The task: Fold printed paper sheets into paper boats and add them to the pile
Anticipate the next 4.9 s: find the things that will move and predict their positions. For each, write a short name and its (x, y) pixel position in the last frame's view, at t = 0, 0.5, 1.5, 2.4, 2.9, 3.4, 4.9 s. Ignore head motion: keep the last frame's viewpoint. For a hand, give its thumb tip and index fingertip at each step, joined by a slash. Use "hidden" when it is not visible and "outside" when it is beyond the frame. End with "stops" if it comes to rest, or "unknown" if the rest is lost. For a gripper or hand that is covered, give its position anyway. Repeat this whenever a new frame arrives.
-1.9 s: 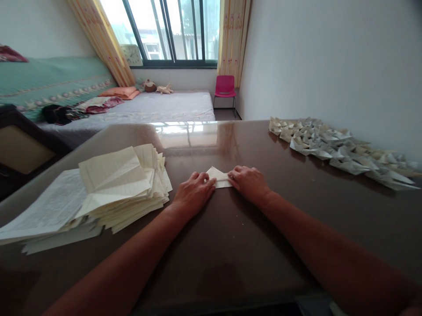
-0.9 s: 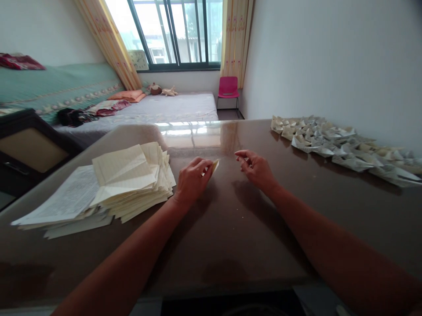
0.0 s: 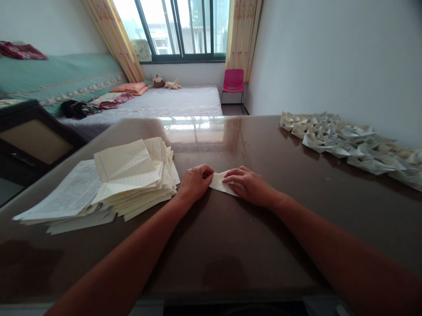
folded cream paper sheet: (223, 183) (224, 182) (233, 177) (237, 178) (237, 176) (239, 178) (229, 178)
left hand: (213, 175)/(214, 175) (213, 181)/(213, 183) (226, 187)/(223, 188) (238, 193)/(241, 179) (240, 187)/(244, 176) (243, 189)/(245, 175) (218, 189)/(218, 188)
right hand: (231, 186)/(223, 184) (233, 185)/(222, 183) (244, 173)/(244, 166) (247, 174)/(247, 174) (245, 178)/(245, 177) (250, 182)/(244, 176) (247, 182)/(244, 183)

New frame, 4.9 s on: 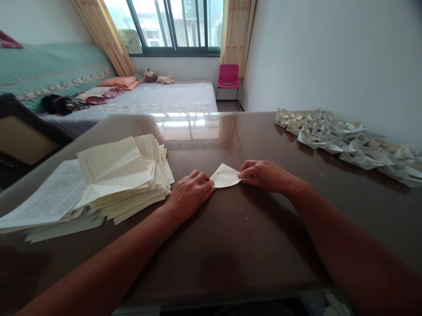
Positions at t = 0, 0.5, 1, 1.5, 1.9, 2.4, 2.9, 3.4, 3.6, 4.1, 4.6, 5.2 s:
folded cream paper sheet: (225, 176) (225, 173) (225, 174) (229, 172) (228, 173) (228, 176) (232, 172) (227, 170) stops
left hand: (214, 188)/(214, 187) (212, 175)/(207, 182) (211, 177)/(205, 179) (217, 185)/(228, 179) (216, 190)/(225, 180) (212, 190)/(216, 187) (230, 179)/(223, 182) (226, 179)/(226, 178) (225, 180)/(226, 178) (222, 181)/(226, 177) (223, 181)/(225, 178) (228, 179)/(232, 174)
right hand: (244, 180)/(240, 181) (240, 173)/(242, 175) (238, 173)/(245, 175) (236, 174)/(234, 168) (243, 181)/(239, 178) (245, 182)/(242, 182) (242, 175)/(237, 176) (239, 172)/(238, 172) (239, 172)/(238, 172) (238, 170)/(237, 170) (240, 171)/(238, 171) (242, 168)/(240, 170)

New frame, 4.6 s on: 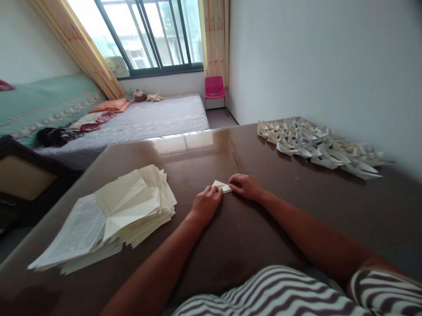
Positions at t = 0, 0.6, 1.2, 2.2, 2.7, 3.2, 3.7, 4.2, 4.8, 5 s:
folded cream paper sheet: (222, 187) (222, 186) (220, 183) (221, 186) (223, 187) (222, 187) (225, 178) (225, 180) (217, 183) (218, 183)
left hand: (218, 197)/(220, 194) (222, 195)/(225, 189) (221, 192)/(223, 189) (222, 185)/(221, 175) (224, 185)/(226, 183) (224, 186)/(225, 188) (212, 181)/(212, 182) (216, 185)/(215, 183) (211, 184)/(212, 179) (212, 183)/(211, 184)
right hand: (231, 186)/(230, 186) (232, 184)/(231, 185) (230, 182)/(231, 182) (228, 183)/(226, 181) (229, 184)/(228, 187) (228, 186)/(230, 189) (239, 180)/(240, 184) (237, 180)/(236, 176) (218, 181)/(218, 180) (219, 179)/(219, 179)

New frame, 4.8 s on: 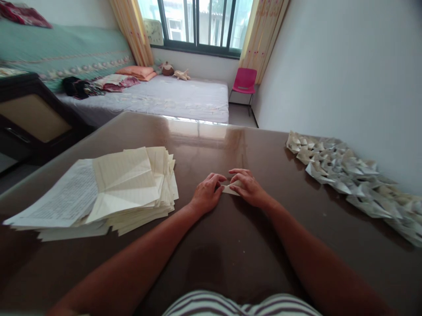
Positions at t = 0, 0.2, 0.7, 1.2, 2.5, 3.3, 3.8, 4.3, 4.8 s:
folded cream paper sheet: (230, 189) (231, 189) (232, 189) (229, 188) (232, 186) (227, 184) (228, 179) (224, 183) (228, 190)
left hand: (223, 188)/(226, 183) (224, 187)/(223, 188) (226, 187)/(227, 187) (225, 188)/(224, 189) (219, 182)/(217, 189) (220, 185)/(217, 191) (222, 181)/(219, 189) (221, 185)/(222, 173) (224, 186)/(227, 174)
right hand: (232, 187)/(232, 185) (232, 185)/(233, 185) (233, 185)/(234, 185) (228, 189)/(227, 185) (230, 193)/(224, 179) (234, 190)/(222, 183) (234, 182)/(226, 174) (230, 185)/(224, 177) (227, 185)/(226, 182)

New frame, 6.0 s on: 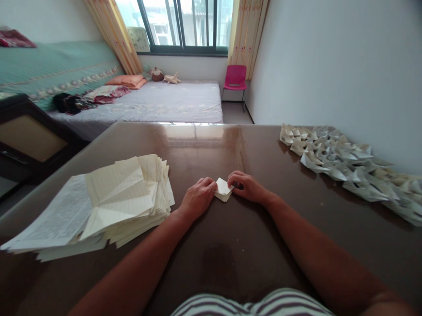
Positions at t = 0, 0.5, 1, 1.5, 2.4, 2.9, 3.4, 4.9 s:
left hand: (214, 191)/(217, 191) (211, 195)/(216, 191) (218, 202)/(226, 199) (221, 201)/(223, 197) (216, 187)/(217, 183) (219, 190)/(221, 191) (220, 194)/(224, 189) (221, 198)/(224, 196)
right hand: (233, 188)/(229, 187) (234, 194)/(227, 194) (231, 185)/(223, 184) (232, 187)/(227, 188) (228, 181)/(226, 183) (223, 189)/(223, 188) (232, 185)/(229, 189) (235, 192)/(225, 181)

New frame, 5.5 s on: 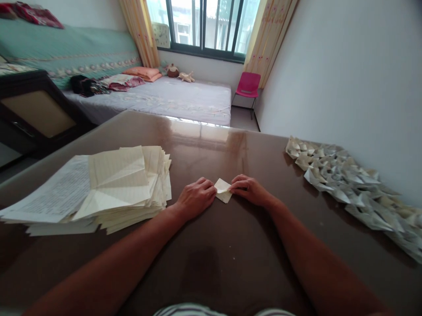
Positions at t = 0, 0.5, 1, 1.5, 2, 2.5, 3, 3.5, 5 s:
left hand: (216, 195)/(215, 195) (215, 187)/(211, 191) (215, 190)/(220, 184) (215, 196)/(222, 189) (216, 195)/(223, 193) (217, 193)/(219, 188) (211, 190)/(210, 190) stops
right hand: (231, 192)/(228, 192) (227, 183)/(229, 184) (227, 184)/(227, 184) (234, 185)/(233, 187) (229, 188)/(231, 188) (227, 188)/(225, 192) (224, 191)/(228, 185) (222, 189)/(221, 189) (229, 186)/(230, 186)

